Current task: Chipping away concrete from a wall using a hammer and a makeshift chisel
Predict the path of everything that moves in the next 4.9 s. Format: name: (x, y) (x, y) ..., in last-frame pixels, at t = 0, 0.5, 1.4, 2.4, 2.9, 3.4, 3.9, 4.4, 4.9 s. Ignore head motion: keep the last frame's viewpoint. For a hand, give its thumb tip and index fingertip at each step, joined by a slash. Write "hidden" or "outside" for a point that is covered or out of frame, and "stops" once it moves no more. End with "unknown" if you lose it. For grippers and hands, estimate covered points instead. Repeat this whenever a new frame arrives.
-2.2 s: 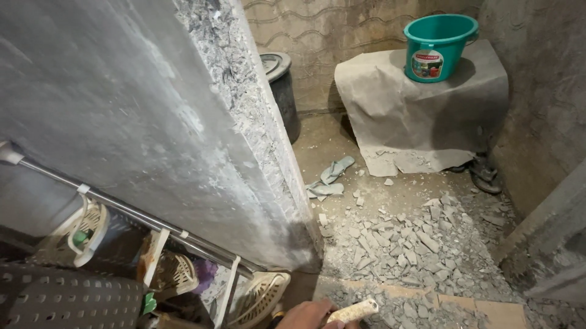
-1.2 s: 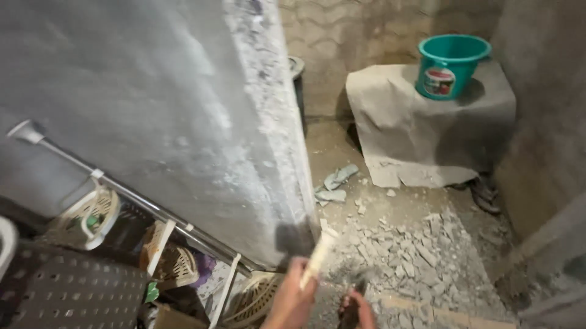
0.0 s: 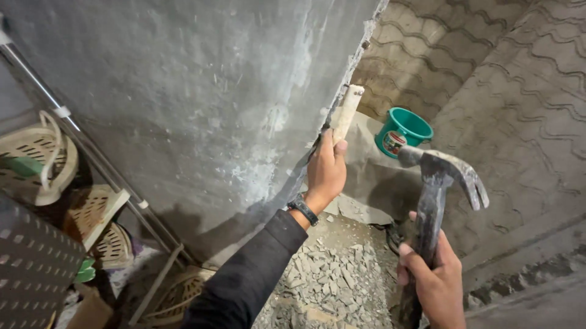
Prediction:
makeshift chisel with cream handle: (343, 119) (346, 113) (340, 106) (340, 217) (303, 259) (309, 234) (329, 201) (321, 214) (317, 209)
claw hammer with dark handle: (428, 224) (391, 147) (452, 213) outside (358, 325) (344, 304) (358, 253) (396, 218) (375, 213)
left hand: (340, 146)/(335, 132) (348, 140)/(340, 132) (350, 129)/(345, 144) (337, 232)/(330, 231) (291, 265)/(290, 251) (310, 248)/(313, 237) (343, 212)/(336, 219) (327, 221)/(332, 223) (319, 214)/(328, 221)
right hand: (405, 253)/(412, 218) (395, 157)/(378, 183) (470, 224)/(423, 230) outside outside (339, 317)/(339, 322) (361, 264)/(361, 268) (384, 208)/(396, 227) (369, 191)/(375, 227)

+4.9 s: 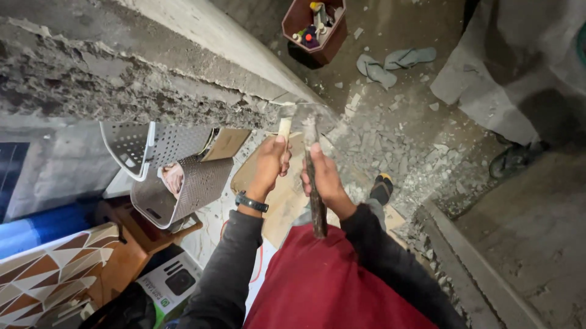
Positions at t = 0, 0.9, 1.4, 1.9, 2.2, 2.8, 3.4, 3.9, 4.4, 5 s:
makeshift chisel with cream handle: (283, 133) (271, 122) (266, 141) (286, 121) (287, 120) (284, 119) (283, 114) (277, 117) (293, 186) (282, 115)
claw hammer with dark handle: (313, 164) (320, 154) (326, 146) (344, 153) (339, 150) (373, 150) (321, 151) (321, 164) (353, 186) (356, 181)
left hand: (279, 138)/(288, 147) (266, 129)/(278, 138) (257, 150)/(266, 156) (280, 127)/(290, 141) (280, 126)/(292, 139) (279, 124)/(290, 138) (275, 120)/(286, 135) (271, 120)/(281, 135) (276, 179)/(267, 192) (278, 123)/(289, 134)
right hand: (322, 144)/(307, 174) (339, 127)/(316, 151) (339, 125)/(318, 150) (366, 130)/(339, 149) (354, 127)/(333, 147) (397, 137)/(364, 146) (330, 130)/(315, 155) (337, 134)/(317, 157) (355, 156)/(349, 176) (351, 157)/(350, 172)

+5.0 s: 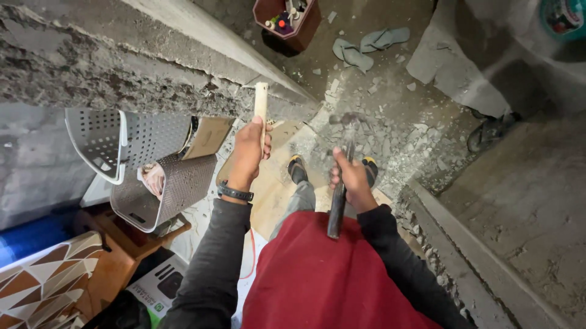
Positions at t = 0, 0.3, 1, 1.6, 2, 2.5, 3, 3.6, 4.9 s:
makeshift chisel with cream handle: (260, 110) (261, 115) (264, 108) (268, 116) (265, 113) (262, 110) (263, 115) (267, 111) (237, 147)
claw hammer with dark handle: (343, 172) (333, 159) (324, 148) (299, 158) (351, 153) (338, 136) (349, 152) (298, 157) (360, 203)
left hand: (256, 118)/(270, 129) (257, 121)/(270, 134) (257, 115)/(269, 130) (262, 119)/(271, 136) (256, 116)/(268, 133) (255, 116)/(269, 132) (256, 116)/(268, 133) (260, 114)/(272, 132) (238, 158)/(248, 169)
right hand: (336, 148)/(337, 164) (341, 130)/(328, 153) (348, 129)/(312, 143) (320, 133)/(297, 155) (386, 139)/(343, 150) (367, 116)/(331, 135) (385, 134)/(344, 142) (331, 132)/(303, 154) (363, 164)/(356, 186)

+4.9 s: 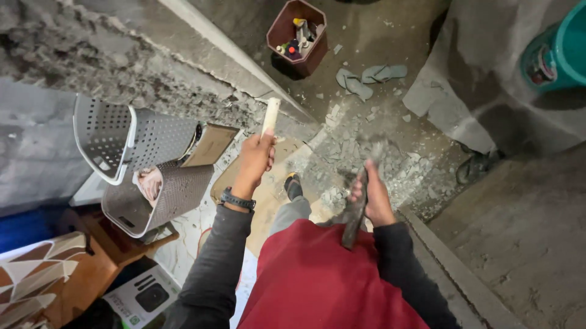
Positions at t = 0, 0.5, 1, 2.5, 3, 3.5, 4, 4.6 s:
makeshift chisel with cream handle: (269, 123) (266, 121) (269, 126) (298, 144) (297, 144) (297, 143) (298, 147) (295, 152)
claw hammer with dark handle: (363, 192) (309, 152) (332, 180) (358, 190) (338, 174) (342, 174) (355, 176) (335, 184)
left hand: (269, 132)/(273, 144) (266, 127)/(273, 139) (262, 135)/(273, 147) (295, 150)/(301, 162) (294, 151)/(301, 162) (293, 147)/(300, 161) (294, 152)/(301, 165) (293, 154)/(299, 166)
right hand: (370, 158)/(361, 177) (326, 123)/(304, 146) (342, 155)/(327, 179) (375, 164)/(354, 182) (352, 156)/(330, 173) (365, 153)/(338, 169) (372, 161)/(344, 169) (352, 157)/(329, 176)

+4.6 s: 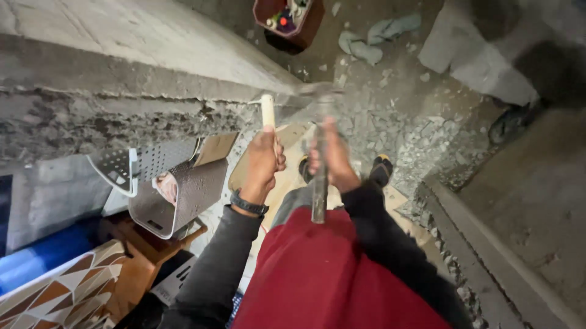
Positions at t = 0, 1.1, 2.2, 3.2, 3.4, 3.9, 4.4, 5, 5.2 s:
makeshift chisel with cream handle: (269, 121) (253, 169) (258, 121) (259, 126) (260, 126) (265, 122) (289, 167) (235, 262) (245, 244)
claw hammer with dark handle: (322, 150) (369, 201) (320, 146) (313, 149) (341, 164) (364, 177) (338, 168) (343, 249) (344, 267)
left hand: (267, 124)/(277, 136) (266, 181)/(263, 173) (259, 138)/(247, 133) (250, 142)/(251, 143) (249, 143)/(251, 141) (264, 140)/(260, 140) (278, 175)/(275, 174) (248, 264)/(244, 277) (254, 248)/(247, 255)
right hand: (337, 114)/(315, 140) (383, 220)/(378, 199) (316, 170)/(321, 185) (292, 178)/(301, 190) (304, 165)/(311, 178) (303, 167)/(315, 179) (321, 186)/(334, 198) (355, 225)/(365, 230) (362, 244)/(373, 249)

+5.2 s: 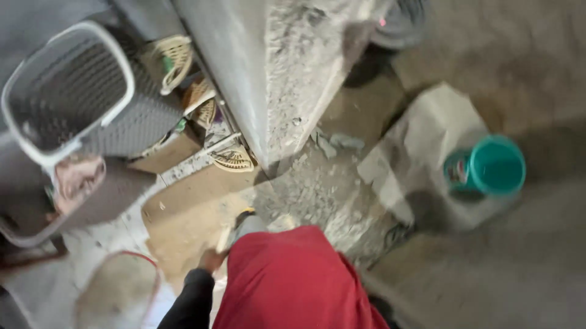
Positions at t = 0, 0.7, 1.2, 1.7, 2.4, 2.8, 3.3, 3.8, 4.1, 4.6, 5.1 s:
makeshift chisel with cream handle: (222, 243) (240, 166) (209, 184) (178, 190) (166, 160) (180, 149) (158, 180) (259, 162) (273, 156) (279, 147) (281, 147)
claw hammer with dark handle: (321, 267) (302, 319) (262, 313) outside (194, 310) (186, 315) (175, 322) (246, 289) (244, 257) (259, 213) (271, 188)
left hand: (232, 247)/(219, 255) (236, 183)/(229, 172) (205, 196)/(195, 193) (178, 203)/(177, 197) (152, 175)/(160, 166) (171, 163)/(175, 155) (152, 191)/(155, 179) (247, 168)/(253, 161) (263, 163)/(265, 149) (271, 157)/(268, 143) (273, 158)/(268, 150)
right hand: (337, 251)/(340, 258) (285, 312)/(284, 322) (247, 313)/(239, 324) (177, 328)/(190, 325) (169, 301)/(161, 313) (144, 313)/(143, 326) (172, 302)/(164, 314) (220, 292)/(217, 300) (220, 261)/(220, 267) (242, 216)/(230, 226) (269, 191)/(248, 195)

